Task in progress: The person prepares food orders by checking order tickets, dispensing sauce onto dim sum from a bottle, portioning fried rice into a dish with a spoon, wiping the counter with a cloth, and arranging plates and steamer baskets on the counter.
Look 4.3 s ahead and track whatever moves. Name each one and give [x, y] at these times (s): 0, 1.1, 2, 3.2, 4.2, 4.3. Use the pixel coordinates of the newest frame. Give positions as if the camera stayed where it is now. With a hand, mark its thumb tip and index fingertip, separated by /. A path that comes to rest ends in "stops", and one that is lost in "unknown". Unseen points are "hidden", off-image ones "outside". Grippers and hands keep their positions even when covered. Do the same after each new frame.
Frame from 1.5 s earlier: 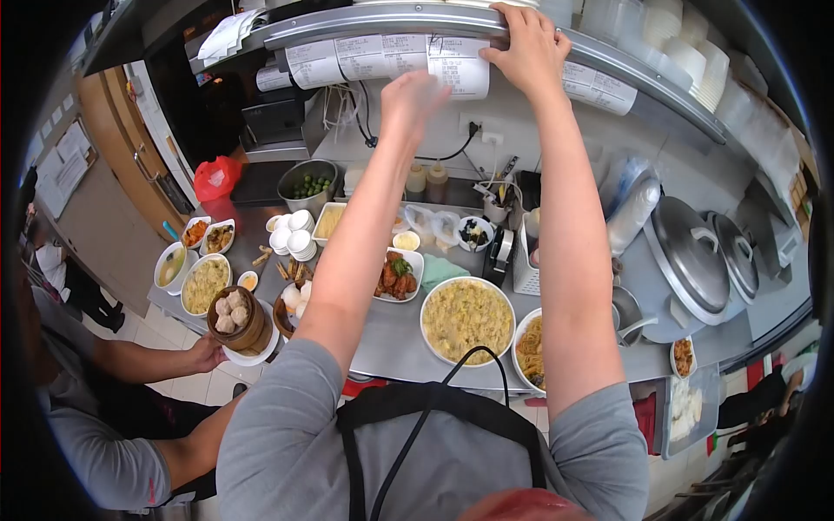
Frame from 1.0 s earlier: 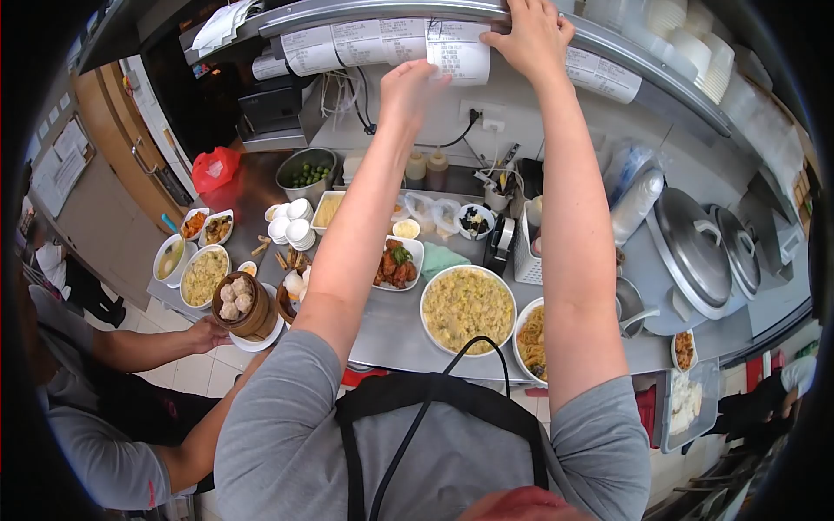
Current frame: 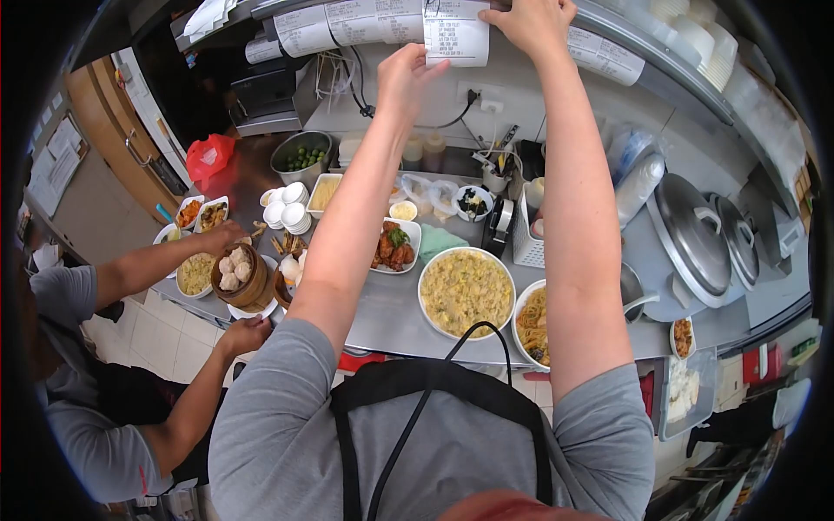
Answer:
squeeze bottle of brown sauce: [434, 152] [434, 152] [434, 152] [291, 204] [278, 237] [284, 243]
bamboo steamer of siomai dumplings: [238, 274] [238, 274] [238, 274] [238, 274] [183, 243] [172, 240]
left hand: [420, 46]/[433, 46] [377, 318]/[383, 306] [204, 289]/[209, 288] [209, 248]/[214, 247] [196, 247]/[201, 248] [186, 244]/[191, 246]
right hand: [494, 11]/outside outside [449, 194]/[454, 197] [287, 222]/[298, 182] [268, 253]/[261, 223] [273, 256]/[264, 231]

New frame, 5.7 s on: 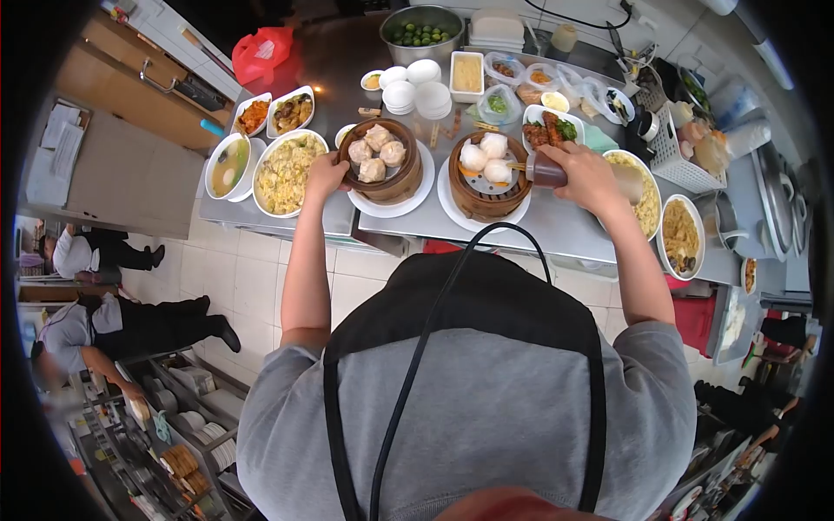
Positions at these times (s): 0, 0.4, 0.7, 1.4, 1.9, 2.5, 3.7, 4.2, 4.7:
squeeze bottle of brown sauce: [581, 176] [587, 168] [591, 193] [581, 190] [609, 179] [596, 40] [585, 48] stops
bamboo steamer of white shrimp dumplings: [487, 165] [487, 165] [490, 166] [479, 138] [497, 168] [501, 164] [501, 164] [501, 164] [506, 168]
green cleaning cloth: [598, 138] [598, 138] [598, 138] [598, 138] [598, 138] [598, 138] [663, 110] [548, 274] [515, 223]
left hand: [344, 163]/[348, 160] [407, 158]/[396, 145] [467, 175]/[457, 165] [442, 144]/[440, 128] [463, 171]/[461, 155] [443, 204]/[427, 187] [471, 217]/[468, 218] [456, 206]/[449, 192] [476, 197]/[467, 164]
right hand: [564, 189]/[547, 147] [568, 181]/[557, 138] [577, 205]/[581, 161] [564, 200]/[566, 162] [598, 179]/[613, 145] [582, 38]/[606, 30] [694, 129]/[693, 119] [555, 252]/[558, 249] [497, 227]/[521, 215]

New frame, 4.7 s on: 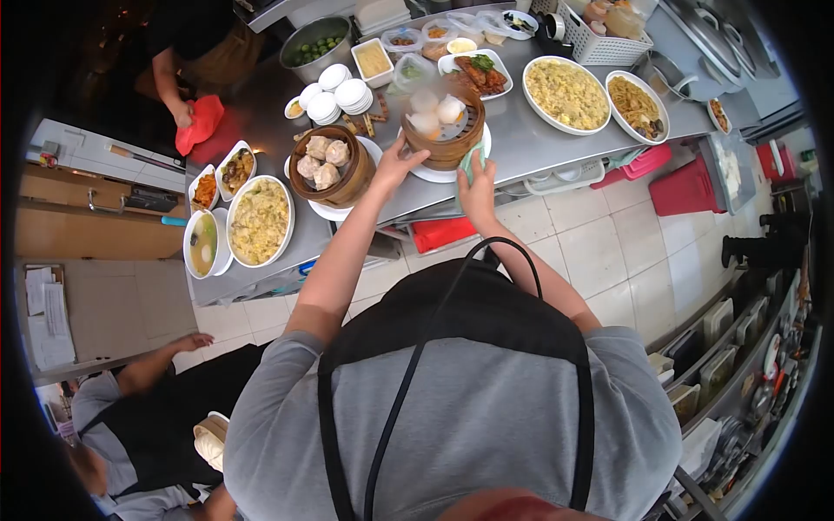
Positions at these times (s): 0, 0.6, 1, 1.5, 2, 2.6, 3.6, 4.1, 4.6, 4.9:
bamboo steamer of white shrimp dumplings: [440, 115] [443, 115] [442, 116] [442, 116] [468, 109] stops
bamboo steamer of dark dim sum: [444, 148] [444, 150] [446, 151] [447, 151] [470, 140] stops
round white plate: [444, 147] [444, 149] [446, 149] [446, 150] [444, 150] [474, 137] stops
green cleaning cloth: [474, 160] [469, 174] [447, 201] [450, 225] [502, 177] [531, 129] [543, 143] stops
white paper order ticket: outside outside outside outside outside outside [484, 90] hidden hidden hidden
white paper order ticket: hidden hidden hidden hidden hidden hidden [452, 49] [453, 36] [491, 62] [586, 114]
left hand: [427, 153]/[406, 132] [426, 153]/[406, 134] [426, 154]/[406, 135] [420, 158]/[399, 137] [414, 170]/[401, 151] [361, 27]/[355, 29] [439, 30]/[420, 15] [457, 46]/[449, 30] [496, 69]/[485, 50] [590, 128]/[581, 95]
right hand: [460, 171]/[476, 150] [456, 187]/[464, 162] [455, 196]/[449, 180] [462, 199]/[446, 194] [508, 168]/[500, 161] [537, 124]/[532, 112] [509, 47]/[488, 31] unknown

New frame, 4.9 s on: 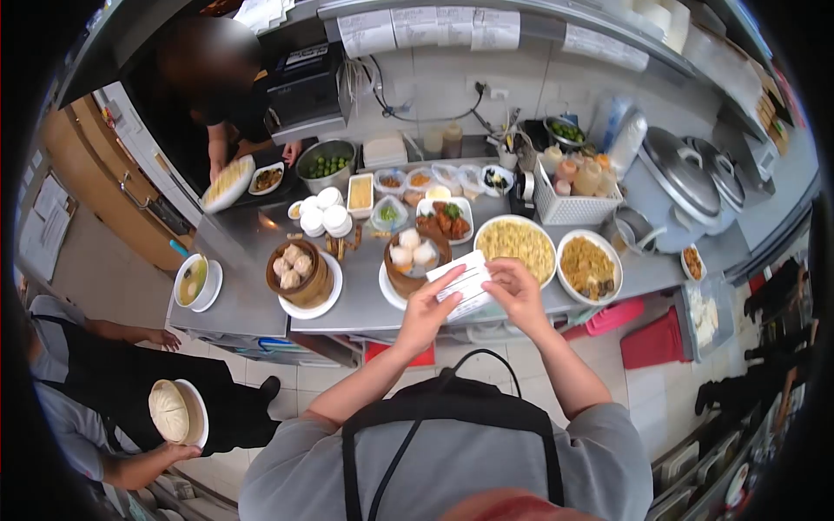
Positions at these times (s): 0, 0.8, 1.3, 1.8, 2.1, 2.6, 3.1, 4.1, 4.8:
white bowl of soup on a saucer: [195, 281] [195, 281] [195, 281] [195, 281] [195, 281] [195, 281] [195, 281] [210, 238] [214, 232]
left hand: [460, 296]/[462, 267] [505, 426]/[503, 418] [558, 432]/[554, 424] [470, 446]/[460, 444] [403, 475]/[394, 476] [328, 435]/[323, 433] [246, 359]/[246, 360] [211, 263]/[212, 262] [218, 251]/[220, 250]

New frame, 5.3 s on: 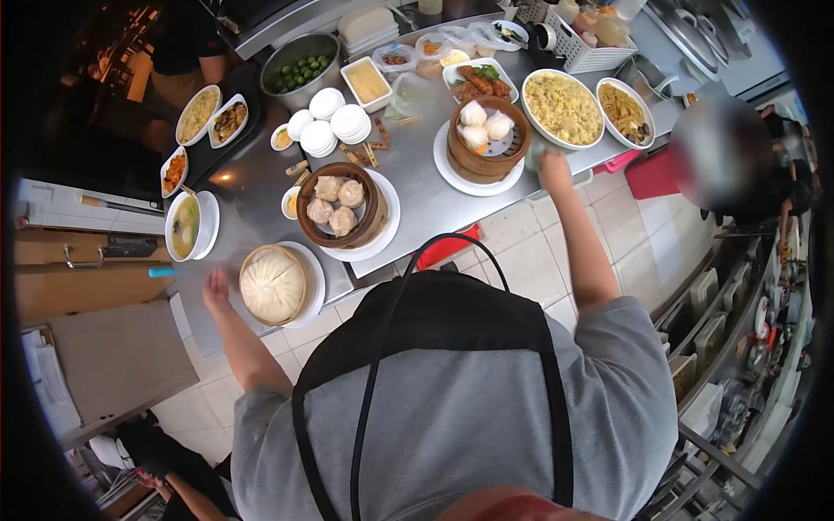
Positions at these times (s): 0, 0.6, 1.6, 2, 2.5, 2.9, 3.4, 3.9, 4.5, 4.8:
green cleaning cloth: [537, 156] [468, 251] [238, 165] [218, 233] [234, 183] [224, 256] [227, 297] [277, 381] [492, 212] [611, 186]
left hand: [206, 277]/[210, 272] [219, 341]/[219, 336] [287, 408]/[289, 406] [305, 409]/[308, 407] [297, 397]/[299, 395] [313, 409]/[315, 408] [304, 395]/[307, 393] [285, 373]/[287, 369] [366, 334]/[366, 333] [369, 330]/[370, 329]
right hand: [545, 167]/[537, 162] [499, 224]/[485, 218] [234, 174]/[239, 170] [225, 255]/[227, 252] [227, 178]/[229, 175] [226, 268]/[227, 265] [221, 303]/[223, 297] [276, 365]/[272, 376] [506, 226]/[489, 219] [605, 192]/[603, 180]

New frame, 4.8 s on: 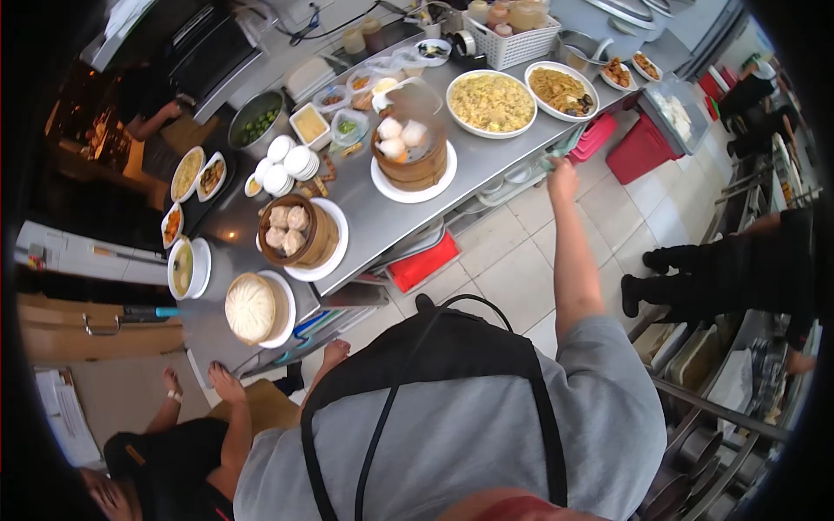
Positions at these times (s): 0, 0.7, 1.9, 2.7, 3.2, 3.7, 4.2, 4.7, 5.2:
bamboo steamer of siomai dumplings: [289, 231] [289, 231] [289, 231] [289, 231] [289, 231] [289, 231] [289, 230] [260, 201] [291, 230]
green cleaning cloth: [553, 163] [514, 151] [465, 154] [476, 159] stops
left hand: [346, 346]/[347, 346] [281, 183]/[283, 185] [392, 272]/[389, 277] [284, 79]/[288, 74] outside [231, 134]/[229, 133] [266, 247]/[266, 249] [232, 229]/[235, 226] [268, 251]/[268, 243]
right hand: [548, 170]/[544, 159] [525, 157]/[520, 147] [470, 160]/[468, 160] [479, 155]/[466, 149] [470, 158]/[468, 157] [487, 150]/[478, 142] [344, 207]/[331, 201] [304, 188]/[287, 172] [397, 171]/[396, 160]

